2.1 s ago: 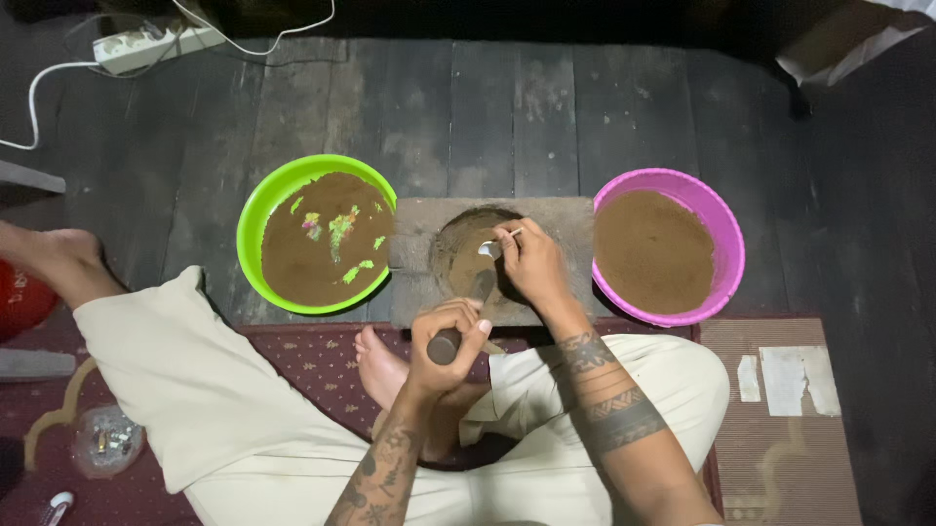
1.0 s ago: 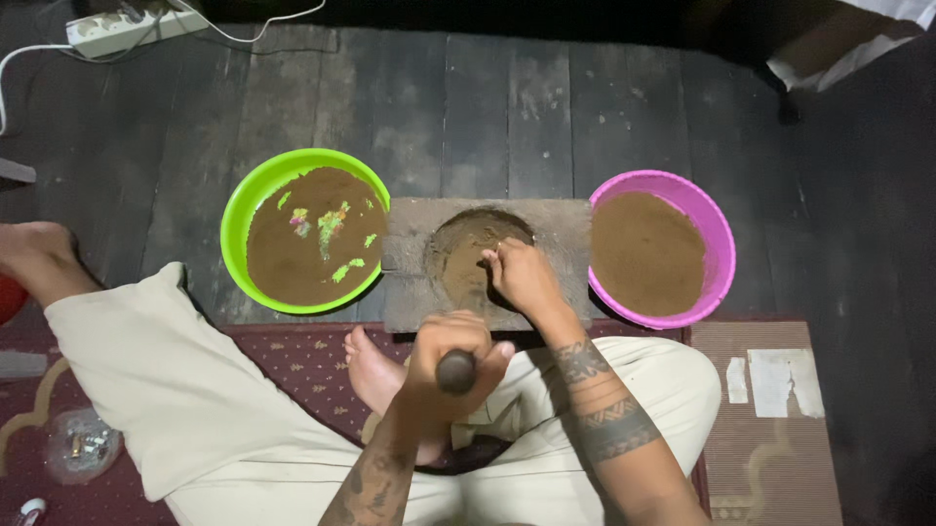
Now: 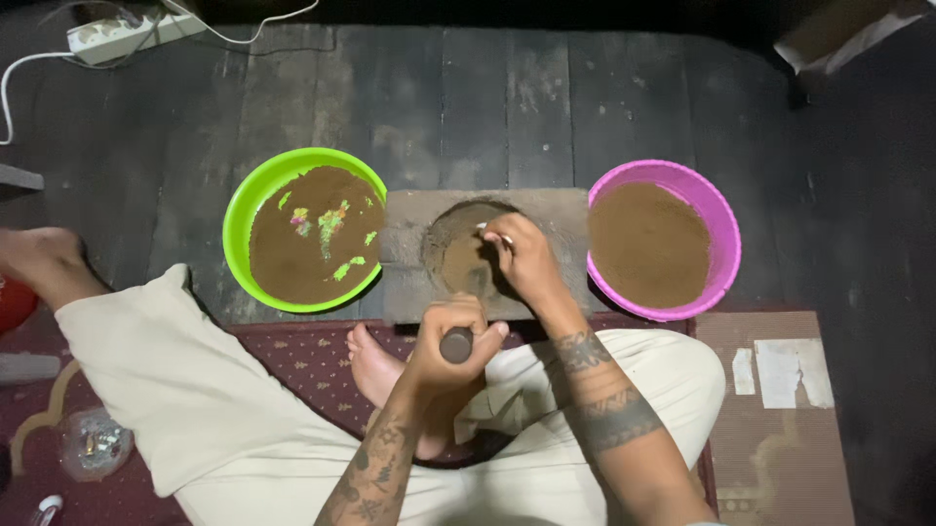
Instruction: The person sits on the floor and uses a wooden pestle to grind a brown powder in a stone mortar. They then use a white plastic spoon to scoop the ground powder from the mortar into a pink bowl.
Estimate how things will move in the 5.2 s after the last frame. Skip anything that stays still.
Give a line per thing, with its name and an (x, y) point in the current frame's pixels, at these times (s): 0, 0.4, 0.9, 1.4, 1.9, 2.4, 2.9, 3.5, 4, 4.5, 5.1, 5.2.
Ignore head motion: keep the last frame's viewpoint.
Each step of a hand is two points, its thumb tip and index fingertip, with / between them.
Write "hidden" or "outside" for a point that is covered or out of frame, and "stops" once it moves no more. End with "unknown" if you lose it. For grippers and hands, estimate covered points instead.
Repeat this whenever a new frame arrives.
dark wooden pestle: (458, 340) (454, 371) (466, 365) (467, 347) (457, 340) (462, 354) (466, 365) (459, 352) (459, 342) (470, 346) (449, 375) (454, 349)
white plastic spoon: (491, 232) (493, 238) (484, 252) (473, 244) (483, 229) (487, 240) (479, 248) (485, 250) (482, 234) stops
left hand: (505, 323)/(468, 353) (518, 358)/(467, 382) (519, 352)/(479, 374) (512, 330)/(477, 355) (502, 324)/(469, 350) (520, 346)/(473, 368) (521, 350)/(480, 375) (506, 334)/(474, 363) (505, 325)/(472, 349) (521, 342)/(482, 357) (512, 370)/(466, 384) (512, 337)/(461, 364)
right hand: (486, 232)/(483, 235) (485, 246)/(488, 253) (476, 252)/(478, 255) (474, 249)/(469, 251) (481, 231)/(475, 232) (479, 248)/(489, 258) (477, 252)/(485, 258) (484, 254)/(483, 253) (494, 240)/(477, 240) (487, 246)/(485, 252) (484, 249)/(489, 258) (483, 245)/(484, 251)

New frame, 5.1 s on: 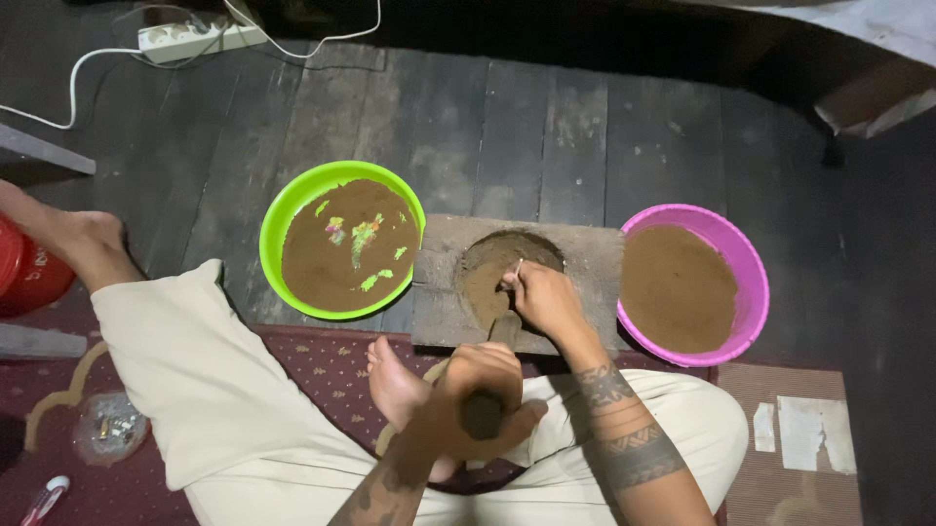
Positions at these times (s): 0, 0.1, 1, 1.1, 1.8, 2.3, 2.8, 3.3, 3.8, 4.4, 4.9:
dark wooden pestle: (484, 406) (488, 379) (479, 364) (481, 365) (486, 375) (512, 379) (491, 398) (489, 400) (499, 372) (488, 366) (485, 367)
left hand: (549, 408)/(500, 417) (547, 374)/(493, 395) (527, 348)/(496, 377) (529, 349)/(497, 376) (541, 364)/(504, 390) (559, 370)/(522, 387) (551, 393)/(504, 419) (551, 385)/(502, 417) (548, 359)/(509, 383) (534, 353)/(502, 377) (532, 352)/(497, 375)
right hand: (512, 278)/(516, 287) (512, 274)/(512, 279) (525, 259)/(523, 261) (524, 276)/(525, 271) (503, 286)/(507, 292) (525, 261)/(520, 261) (510, 277)/(519, 291) (506, 283)/(510, 294) (510, 282)/(502, 284) (514, 268)/(509, 269) (512, 275)/(510, 277)

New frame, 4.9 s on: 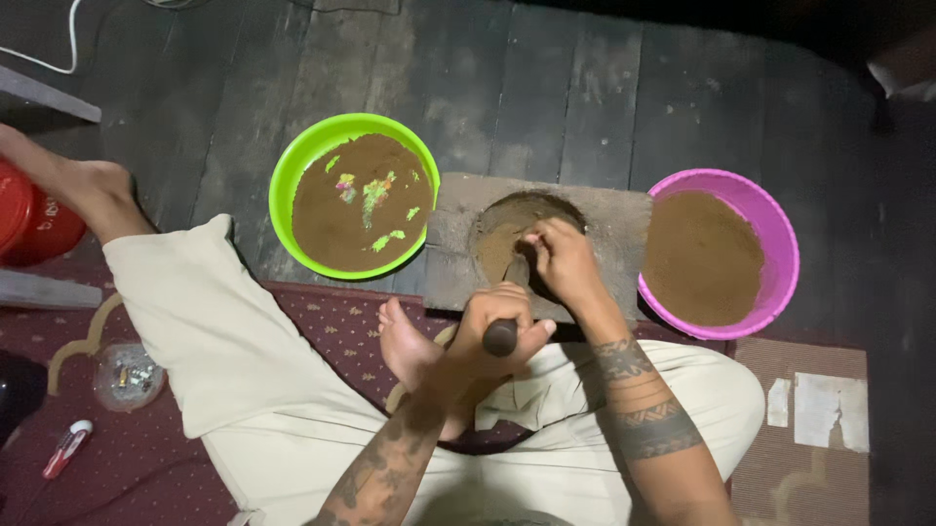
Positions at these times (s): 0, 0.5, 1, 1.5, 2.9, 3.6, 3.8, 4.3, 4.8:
dark wooden pestle: (502, 333) (508, 352) (506, 341) (504, 333) (524, 352) (518, 328) (508, 368) (505, 346) (518, 334)
white plastic spoon: (532, 238) (532, 236) (532, 237) (527, 239) (522, 244) (530, 238) (532, 238) (521, 247) (548, 224)
left hand: (552, 320)/(514, 342) (574, 342)/(525, 364) (565, 331)/(517, 358) (553, 324)/(515, 348) (575, 341)/(537, 362) (567, 320)/(525, 341) (576, 364)/(522, 377) (564, 331)/(514, 363) (572, 322)/(527, 345)
right hand: (530, 239)/(528, 241) (529, 246)/(533, 249) (529, 246)/(535, 252) (522, 240)/(511, 243) (516, 246)/(515, 249) (529, 239)/(533, 247) (522, 242)/(524, 253) (521, 252)/(521, 256) (543, 224)/(541, 225)

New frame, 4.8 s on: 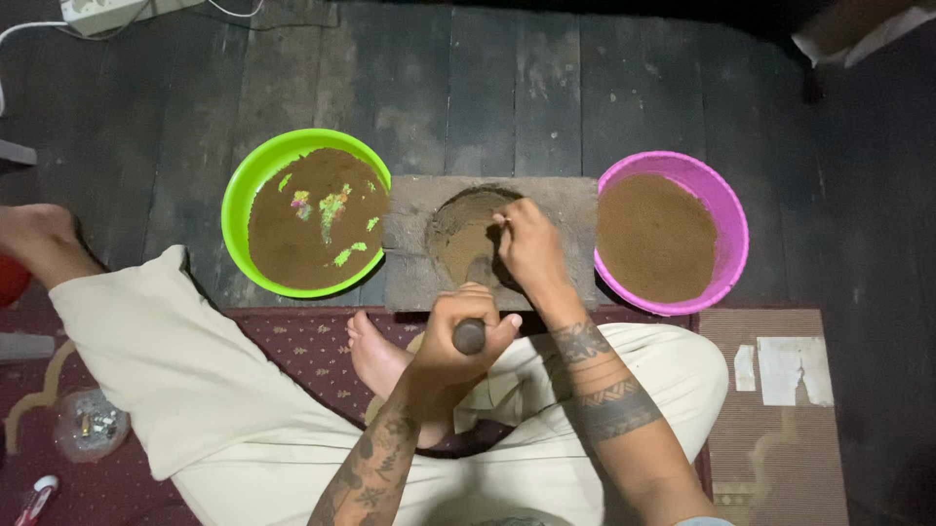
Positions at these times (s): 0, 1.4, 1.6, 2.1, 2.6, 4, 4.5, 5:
dark wooden pestle: (469, 332) (468, 347) (461, 369) (474, 354) (461, 331) (459, 338) (465, 336) (471, 346)
white plastic spoon: (503, 221) (497, 234) (490, 247) (483, 239) (505, 218) (492, 235) (490, 227) (486, 240)
left hand: (521, 313)/(480, 342) (518, 330)/(483, 360) (528, 357)/(476, 379) (530, 344)/(491, 367) (511, 311)/(479, 342) (510, 319)/(473, 349) (514, 322)/(476, 349) (525, 331)/(485, 364)
right hand: (498, 220)/(496, 221) (488, 234)/(493, 239) (483, 246)/(493, 257) (480, 243)/(482, 247) (501, 220)/(505, 224) (488, 242)/(492, 245) (480, 229)/(479, 230) (481, 239)/(482, 242)

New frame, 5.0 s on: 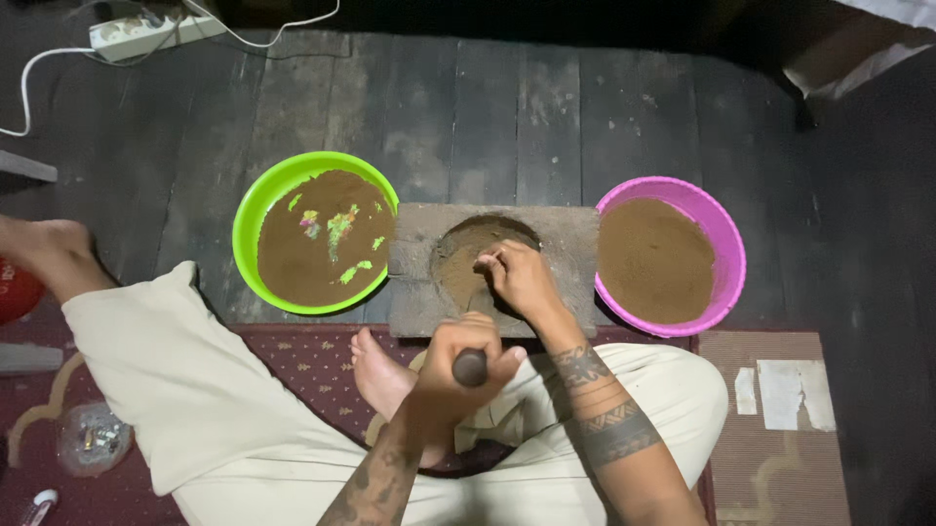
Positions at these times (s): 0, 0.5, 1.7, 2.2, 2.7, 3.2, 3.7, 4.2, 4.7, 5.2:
dark wooden pestle: (471, 361) (462, 379) (463, 368) (480, 362) (470, 354) (429, 343) (425, 340) stops
white plastic spoon: (487, 259) (491, 263) (491, 266) (487, 264) (503, 245) (489, 254) (477, 258) (488, 258) (484, 263) (497, 250)
left hand: (523, 347)/(484, 379) (525, 359)/(474, 389) (519, 349)/(478, 380) (529, 346)/(490, 374) (517, 339)/(479, 362) (483, 327)/(449, 357) (473, 321)/(445, 350) (471, 324)/(443, 353) (468, 318)/(443, 349) (468, 316)/(441, 347)
right hand: (482, 258)/(483, 261) (486, 269)/(498, 276) (485, 266)/(495, 274) (484, 261)/(484, 268) (493, 241)/(493, 243) (491, 251)/(488, 256) (485, 247)/(484, 248) (498, 249)/(502, 253) (487, 265)/(485, 266) (498, 257)/(496, 258)

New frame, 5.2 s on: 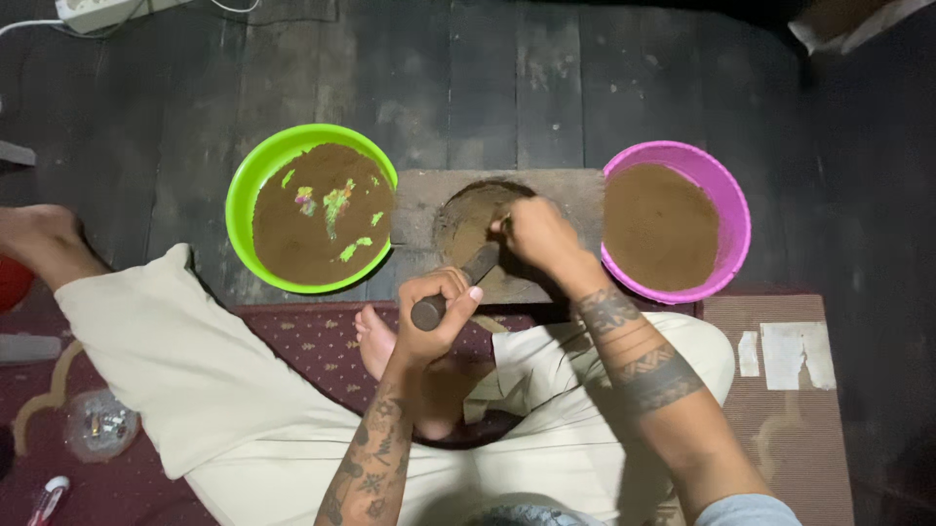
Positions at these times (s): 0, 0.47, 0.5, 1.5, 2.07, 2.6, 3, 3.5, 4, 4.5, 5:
dark wooden pestle: (430, 310) (429, 311) (429, 312) (428, 308) (423, 306) (444, 310) (439, 338) (449, 322) (444, 308) (456, 314) (458, 329)
white plastic spoon: (502, 221) (499, 212) (503, 207) (496, 226) (514, 211) (516, 205) (504, 218) (494, 224) (498, 208) (515, 206) (497, 224)
left hand: (478, 287)/(453, 320) (477, 289)/(452, 323) (477, 290)/(451, 323) (478, 282)/(453, 317) (473, 284)/(450, 312) (501, 292)/(466, 326) (504, 311)/(465, 354) (504, 298)/(469, 333) (492, 285)/(465, 320) (507, 289)/(474, 322) (517, 306)/(474, 343)
right hand: (502, 228)/(500, 229) (497, 216)/(509, 228) (497, 206)/(510, 220) (498, 219)/(505, 217) (526, 198)/(518, 200) (531, 196)/(529, 182) (499, 223)/(498, 227) (496, 219)/(490, 222) (507, 203)/(487, 206) (527, 206)/(516, 210) (503, 214)/(500, 225)

